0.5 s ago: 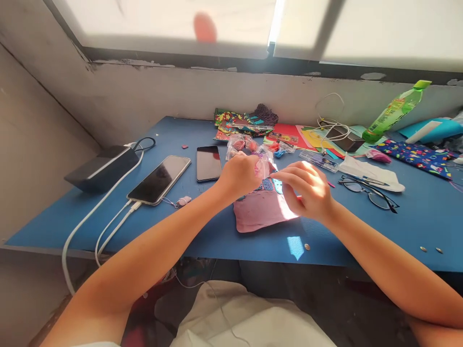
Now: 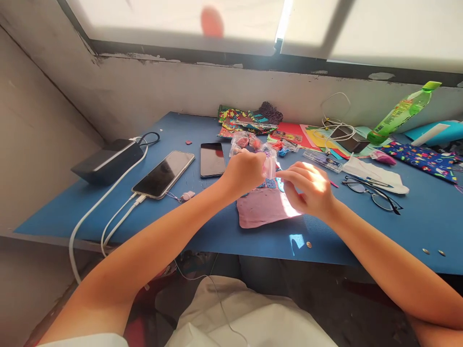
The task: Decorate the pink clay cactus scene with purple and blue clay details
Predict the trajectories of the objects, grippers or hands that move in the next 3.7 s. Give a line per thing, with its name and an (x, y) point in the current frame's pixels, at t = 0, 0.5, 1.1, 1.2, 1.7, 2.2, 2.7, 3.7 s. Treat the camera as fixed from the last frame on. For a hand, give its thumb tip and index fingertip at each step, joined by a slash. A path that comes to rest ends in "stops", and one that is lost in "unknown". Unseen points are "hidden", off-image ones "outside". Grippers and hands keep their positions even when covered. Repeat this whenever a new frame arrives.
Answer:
left hand: (254, 170)/(255, 168) (252, 172)/(254, 167) (253, 171)/(255, 169) (256, 170)/(256, 168) (269, 170)/(260, 177) (261, 176)/(260, 177) (254, 174)/(257, 176) (258, 164)/(260, 168)
right hand: (288, 179)/(273, 181) (279, 174)/(275, 183) (274, 172)/(272, 186) (273, 172)/(272, 185) (266, 179)/(267, 189) (265, 184)/(269, 192) (270, 174)/(272, 192) (269, 188)/(272, 192)

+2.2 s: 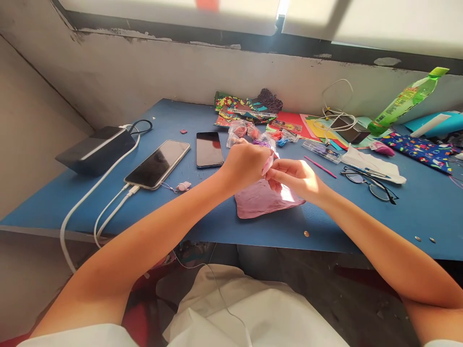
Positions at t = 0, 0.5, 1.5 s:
left hand: (260, 166)/(258, 166) (252, 163)/(255, 166) (257, 153)/(259, 158)
right hand: (264, 172)/(267, 182) (270, 162)/(271, 181) (268, 177)/(271, 182)

